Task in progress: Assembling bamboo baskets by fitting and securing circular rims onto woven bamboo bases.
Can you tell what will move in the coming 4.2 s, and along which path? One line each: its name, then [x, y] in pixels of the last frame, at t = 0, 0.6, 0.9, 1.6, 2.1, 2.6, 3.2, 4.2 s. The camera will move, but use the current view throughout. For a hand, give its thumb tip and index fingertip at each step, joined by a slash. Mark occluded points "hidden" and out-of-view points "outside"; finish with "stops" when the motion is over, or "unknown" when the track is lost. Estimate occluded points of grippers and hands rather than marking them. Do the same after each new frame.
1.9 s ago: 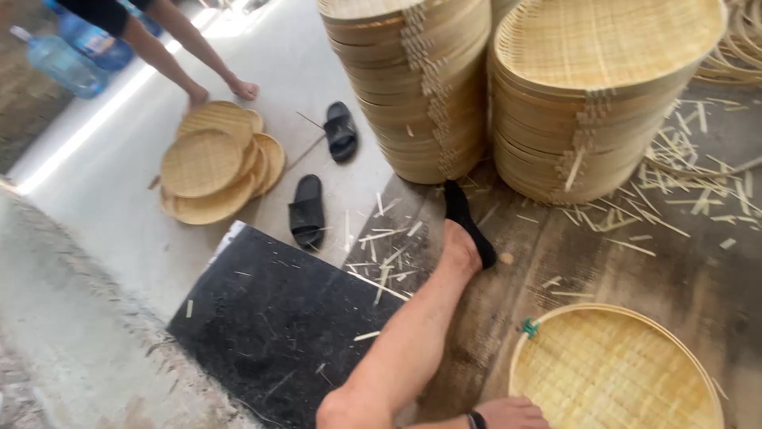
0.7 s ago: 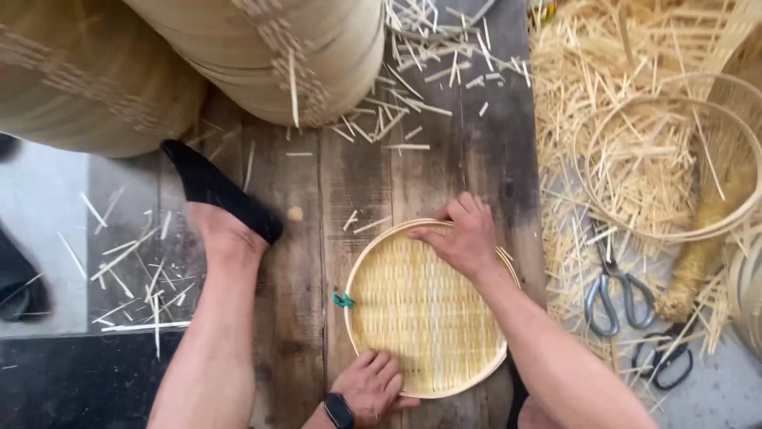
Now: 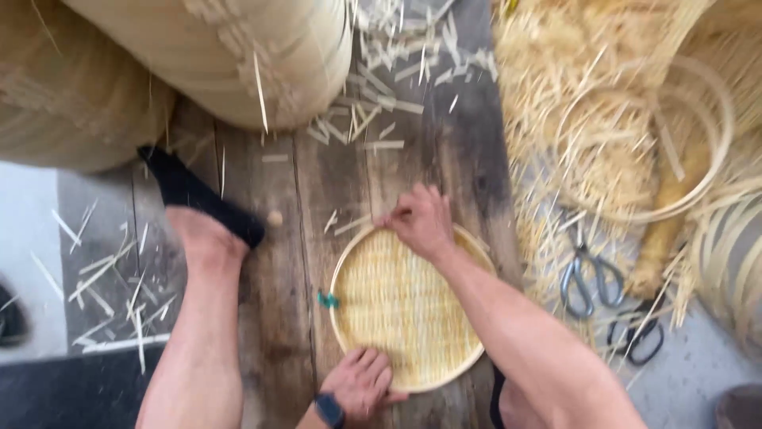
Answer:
round woven bamboo tray: [412, 304] [417, 321] [415, 311] [420, 315] [425, 309] [425, 321] [428, 314] [420, 325]
small green clip: [327, 300] [332, 316] [332, 309] [341, 280] [344, 278] [344, 286] [344, 284] [329, 322]
left hand: [402, 394]/[377, 377] [406, 410]/[382, 385] [408, 405]/[384, 387] [405, 415]/[385, 388] [392, 408]/[384, 395] [393, 411]/[382, 399] [394, 403]/[391, 392] [387, 428]/[377, 413]
right hand: [377, 226]/[399, 222] [446, 240]/[461, 244] [456, 249]/[469, 247] [376, 341]/[377, 312] [409, 404]/[412, 408] [430, 425]/[427, 418] [432, 418]/[439, 398] outside

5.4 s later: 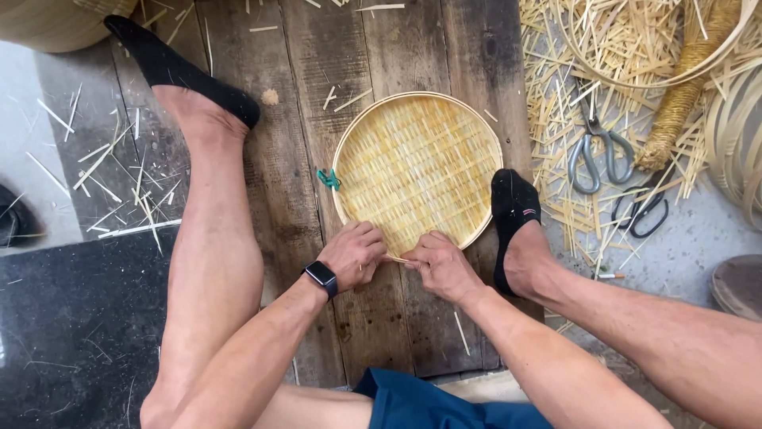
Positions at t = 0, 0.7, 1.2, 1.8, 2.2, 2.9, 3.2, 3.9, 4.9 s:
small green clip: [329, 180] [325, 181] [334, 219] [327, 222] [328, 217] stops
left hand: [380, 256]/[381, 251] [382, 261]/[381, 250] [377, 268]/[383, 256] [372, 267]/[374, 259] [376, 261]/[382, 252] [360, 252]/[374, 239] [368, 228]/[376, 224] [385, 254]/[394, 246] [377, 265]/[392, 259]
right hand: [414, 264]/[406, 259] [412, 265]/[424, 258] [399, 275]/[407, 265] [396, 269]/[399, 266] [405, 260]/[403, 258] [400, 259]/[410, 259] [400, 259]/[408, 257] [405, 258]/[410, 256] [431, 270]/[437, 257]

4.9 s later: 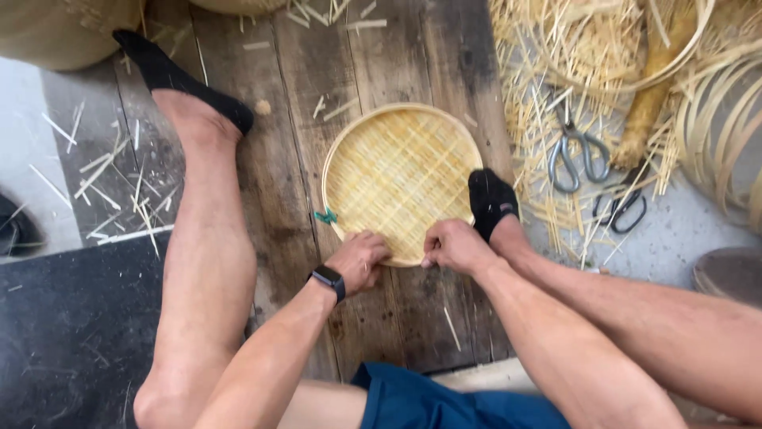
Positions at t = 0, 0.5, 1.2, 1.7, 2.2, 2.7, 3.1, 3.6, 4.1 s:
round woven bamboo tray: [402, 185] [401, 181] [400, 182] [395, 176] [397, 185] [395, 182] [399, 179] [393, 171] [384, 164]
small green clip: [325, 217] [325, 214] [329, 212] [326, 213] [323, 219] [299, 175] [302, 177] [315, 107] [369, 80]
left hand: [373, 261]/[387, 255] [358, 240]/[354, 235] [369, 244]/[368, 263] [377, 246]/[372, 262] [375, 247]/[372, 252] [369, 246]/[361, 257] [389, 250]/[386, 261] [353, 235]/[324, 226] [411, 236]/[406, 233]
right hand: [425, 264]/[431, 251] [401, 269]/[398, 261] [402, 265]/[405, 254] [393, 252]/[396, 261] [407, 248]/[404, 251] [423, 241]/[429, 252] [415, 245]/[426, 258] [440, 207]/[457, 197] [428, 208]/[438, 211]

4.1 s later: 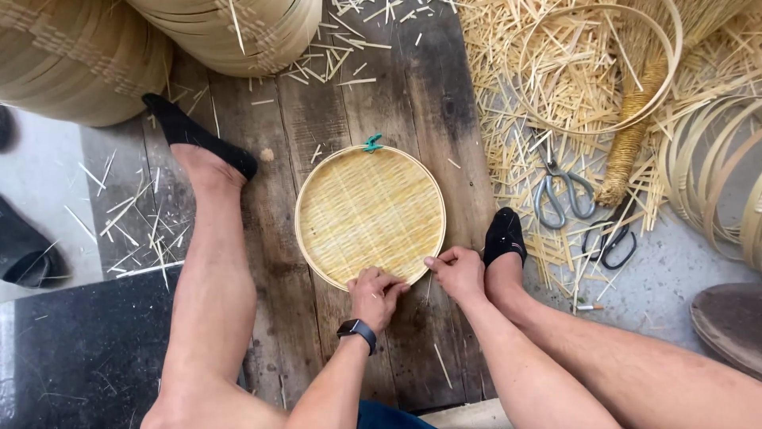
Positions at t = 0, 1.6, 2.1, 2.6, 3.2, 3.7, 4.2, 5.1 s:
round woven bamboo tray: [370, 219] outside hidden hidden hidden hidden hidden hidden
small green clip: [373, 144] [506, 201] [740, 34] outside hidden hidden hidden hidden
round woven bamboo tray: hidden outside outside outside [417, 165] [414, 194] [442, 173] [442, 173]
thin bamboo rim hoop: [602, 54] [602, 54] [602, 54] [602, 54] [637, 27] [641, 36] outside [560, 151]
left hand: [407, 287]/[402, 284] [13, 95]/outside outside outside [385, 264]/[403, 238] [401, 280]/[411, 268] [429, 220]/[408, 196] [419, 172]/[452, 187]
right hand: [426, 260]/[436, 264] [508, 175]/[515, 175] [695, 51]/[692, 49] [726, 270]/[714, 268] [571, 146]/[564, 137] [574, 151]/[568, 146] [589, 110]/[588, 115] [464, 181]/[471, 162]

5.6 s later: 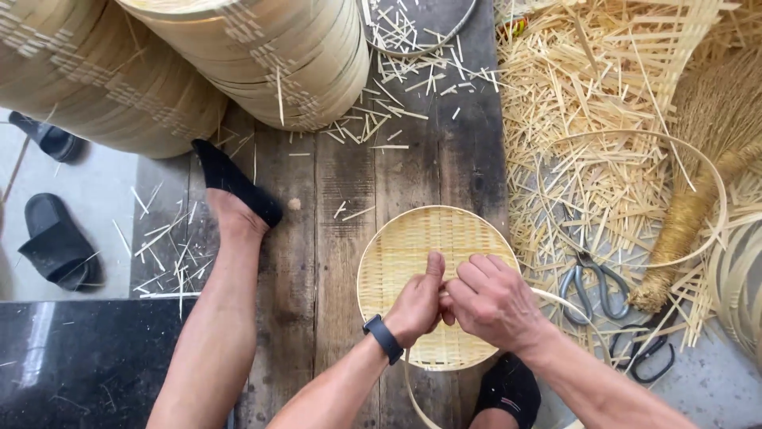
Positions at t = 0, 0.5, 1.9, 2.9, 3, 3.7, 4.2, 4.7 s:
small green clip: hidden [539, 265] [511, 210] [462, 219] [459, 218] [460, 223] [459, 227] [411, 228]
round woven bamboo tray: [438, 286] [438, 286] [454, 285] [445, 299] stops
thin bamboo rim hoop: [506, 372] [444, 309] [463, 270] [466, 298] [464, 300] [460, 296] [453, 302] [443, 310]
left hand: [436, 257]/[448, 312] [420, 233]/[425, 219] [436, 220]/[439, 215] [391, 379]/[394, 345] [389, 377]/[390, 353] [395, 364]/[395, 354] [400, 371]/[390, 361] [381, 373]/[394, 359]
right hand: [451, 301]/[462, 299] [505, 256]/[514, 241] [499, 217]/[494, 211] [459, 396]/[462, 378] [457, 392]/[465, 378] [463, 385]/[461, 377] [463, 391]/[468, 370] [486, 390]/[477, 386]

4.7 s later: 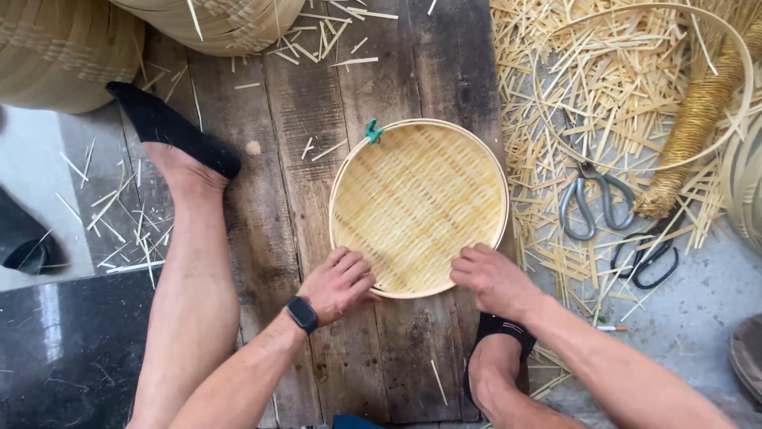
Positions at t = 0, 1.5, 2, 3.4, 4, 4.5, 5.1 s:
small green clip: [373, 131] [344, 163] [326, 162] [329, 165] [330, 162] [354, 132] [361, 137]
round woven bamboo tray: [419, 207] [420, 210] [402, 202] [399, 205] [399, 203] [407, 197] [414, 199]
thin bamboo rim hoop: [419, 207] [420, 210] [402, 202] [399, 205] [399, 203] [407, 197] [414, 199]
left hand: [366, 288]/[377, 273] [390, 300]/[382, 281] [389, 293]/[368, 278] [390, 285]/[370, 270] [394, 285]/[374, 266] [396, 281]/[378, 262] [375, 276]/[367, 263]
right hand: [472, 283]/[462, 281] [471, 296]/[463, 290] [482, 170]/[495, 156] [426, 123]/[451, 129] [422, 139]/[438, 125] [353, 155]/[358, 117] [387, 281]/[395, 277]

